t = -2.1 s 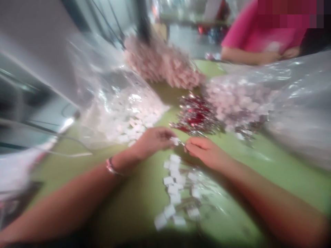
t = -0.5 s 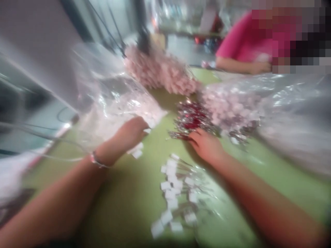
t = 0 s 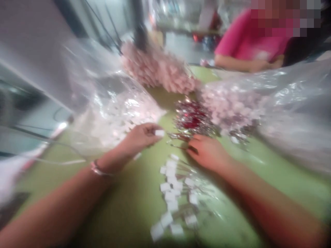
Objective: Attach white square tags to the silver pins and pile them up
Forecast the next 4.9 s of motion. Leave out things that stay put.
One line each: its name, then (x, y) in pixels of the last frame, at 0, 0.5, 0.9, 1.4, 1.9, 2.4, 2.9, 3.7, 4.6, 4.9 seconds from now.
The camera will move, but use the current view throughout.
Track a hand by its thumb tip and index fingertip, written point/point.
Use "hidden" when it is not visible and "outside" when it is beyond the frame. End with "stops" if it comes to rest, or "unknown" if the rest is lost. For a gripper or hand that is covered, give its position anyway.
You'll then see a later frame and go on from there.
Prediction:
white square tag: (159, 133) (166, 139) (169, 142) (171, 147) (173, 148) (177, 162) (174, 162) (174, 162) hidden hidden
silver pin: (178, 147) (179, 140) (179, 144) (177, 149) (180, 148) (184, 163) hidden hidden hidden hidden
white square tag: hidden hidden hidden hidden hidden hidden hidden (167, 138) (174, 151) (174, 148)
silver pin: hidden hidden hidden hidden hidden hidden (177, 136) (180, 138) (179, 151) (181, 149)
left hand: (163, 137)/(163, 131) (169, 145)/(170, 137) (171, 147)/(173, 140) (173, 151)/(176, 148) (174, 150)/(178, 144) (152, 128)/(152, 127) (142, 118)/(145, 120) (168, 137)/(170, 134) (174, 151)/(176, 149) (171, 141)/(171, 138)
right hand: (189, 149)/(192, 151) (186, 145)/(185, 147) (184, 148)/(180, 151) (180, 148)/(180, 152) (182, 149)/(183, 155) (185, 162)/(194, 171) (184, 138)/(185, 140) (187, 141)/(185, 142) (183, 151)/(183, 156) (183, 150)/(183, 154)

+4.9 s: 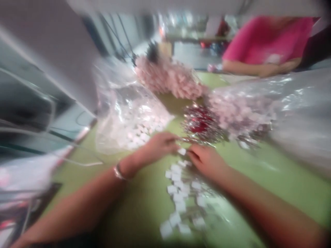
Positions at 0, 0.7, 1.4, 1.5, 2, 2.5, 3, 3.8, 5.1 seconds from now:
white square tag: (182, 151) (182, 160) (182, 160) (182, 160) (182, 160) (182, 160) (182, 160) hidden hidden
white square tag: hidden (151, 126) (176, 141) (176, 141) (177, 141) (178, 141) (179, 144) (184, 148) (180, 180)
silver pin: hidden (186, 139) (186, 140) (185, 141) (186, 141) (186, 146) (187, 148) (190, 151) hidden
left hand: (179, 144)/(179, 141) (150, 128)/(152, 127) (177, 142)/(177, 138) (177, 142)/(177, 139) (179, 142)/(179, 139) (180, 143)/(180, 140) (180, 146)/(177, 144) (180, 145)/(182, 137) (177, 140)/(174, 136)
right hand: (191, 153)/(191, 157) (193, 140)/(194, 141) (194, 144)/(192, 146) (192, 148)/(190, 149) (194, 144)/(193, 147) (191, 149)/(191, 154) (191, 150)/(192, 156) (190, 152)/(193, 159) (196, 142)/(195, 144)

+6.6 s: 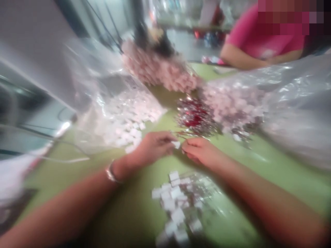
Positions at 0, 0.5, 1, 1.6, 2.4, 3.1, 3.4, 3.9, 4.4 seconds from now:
white square tag: (176, 145) (172, 155) (173, 173) (173, 173) (173, 173) hidden hidden hidden hidden
silver pin: (182, 147) (179, 156) hidden hidden hidden hidden hidden hidden hidden
white square tag: hidden hidden (141, 127) (168, 135) (175, 145) (170, 167) stops
silver pin: hidden hidden hidden (179, 141) (180, 147) (181, 168) stops
white square tag: hidden hidden hidden hidden hidden hidden hidden (166, 144) (167, 133)
left hand: (174, 144)/(175, 141) (158, 128)/(163, 127) (142, 128)/(143, 129) (168, 134)/(169, 130) (174, 145)/(174, 142) unknown
right hand: (182, 148)/(185, 154) (180, 160)/(185, 167) (188, 138)/(188, 140) (185, 144)/(182, 149) (183, 149)/(183, 155) (189, 142)/(187, 143) (189, 136)/(189, 134) (191, 136)/(189, 137) (187, 136)/(187, 136)

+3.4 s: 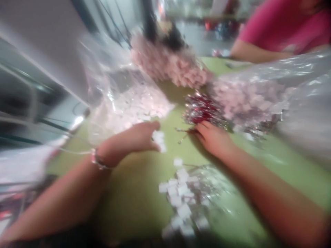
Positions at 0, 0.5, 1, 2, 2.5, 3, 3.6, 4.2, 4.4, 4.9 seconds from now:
white square tag: hidden (174, 141) (176, 130) (182, 137) (182, 147) (185, 162) stops
silver pin: (185, 130) (189, 133) (188, 135) (188, 136) (188, 147) (196, 165) hidden hidden hidden hidden
white square tag: hidden hidden hidden hidden hidden (165, 131) (174, 129) (179, 135) (180, 138) (182, 146)
silver pin: hidden hidden hidden hidden hidden (187, 135) (187, 137) (187, 139) (188, 141) (189, 144)
left hand: (160, 148)/(160, 134) (173, 140)/(175, 135) (176, 134)/(175, 128) (181, 140)/(181, 134) (179, 140)/(179, 132) (165, 131)/(166, 130) (175, 130)/(176, 126) (180, 134)/(180, 132) (182, 141)/(179, 136) (184, 152)/(182, 146)
right hand: (197, 133)/(197, 132) (199, 133)/(198, 135) (195, 133)/(195, 134) (195, 138)/(192, 140) (193, 149)/(193, 153) (205, 132)/(203, 134) (194, 140)/(191, 142) (192, 144)/(190, 151) (194, 143)/(195, 151) (192, 148)/(193, 155)

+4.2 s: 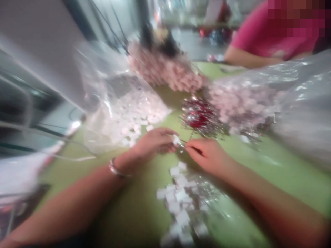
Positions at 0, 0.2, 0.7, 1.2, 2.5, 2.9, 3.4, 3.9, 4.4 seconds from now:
white square tag: (176, 139) (177, 142) (179, 150) (182, 166) (182, 165) (182, 165) (182, 165) (182, 165) hidden
silver pin: (184, 143) (185, 145) (186, 148) (189, 168) hidden hidden hidden hidden hidden
white square tag: hidden hidden hidden (164, 143) (174, 138) (170, 136) (175, 139) (179, 147) (182, 164)
left hand: (177, 138)/(177, 136) (179, 145)/(175, 140) (180, 156)/(179, 150) (165, 132)/(164, 132) (174, 137)/(177, 132) (172, 137)/(175, 131) (175, 138)/(176, 134) (181, 146)/(180, 146) (159, 150)/(156, 147)
right hand: (188, 148)/(187, 155) (191, 147)/(192, 155) (189, 152)/(190, 159) (191, 162)/(192, 169) (186, 147)/(189, 158) (191, 142)/(188, 145) (192, 143)/(189, 145) (189, 147)/(187, 152) (194, 145)/(189, 146)

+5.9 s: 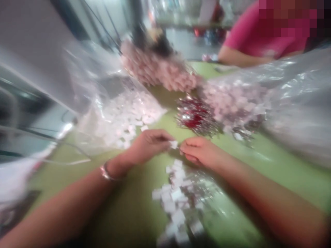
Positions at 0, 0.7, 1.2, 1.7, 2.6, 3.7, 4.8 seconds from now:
white square tag: (174, 145) (178, 163) (178, 163) (178, 163) (178, 163) hidden hidden
white square tag: hidden (157, 131) (160, 134) (177, 146) (171, 139) (178, 158) (180, 165)
silver pin: hidden hidden (198, 138) (182, 145) (178, 144) (184, 158) (190, 164)
left hand: (172, 144)/(173, 142) (153, 127)/(153, 127) (160, 136)/(160, 133) (176, 145)/(181, 141) (172, 140)/(174, 136) (177, 158)/(179, 156) (181, 155)/(180, 159)

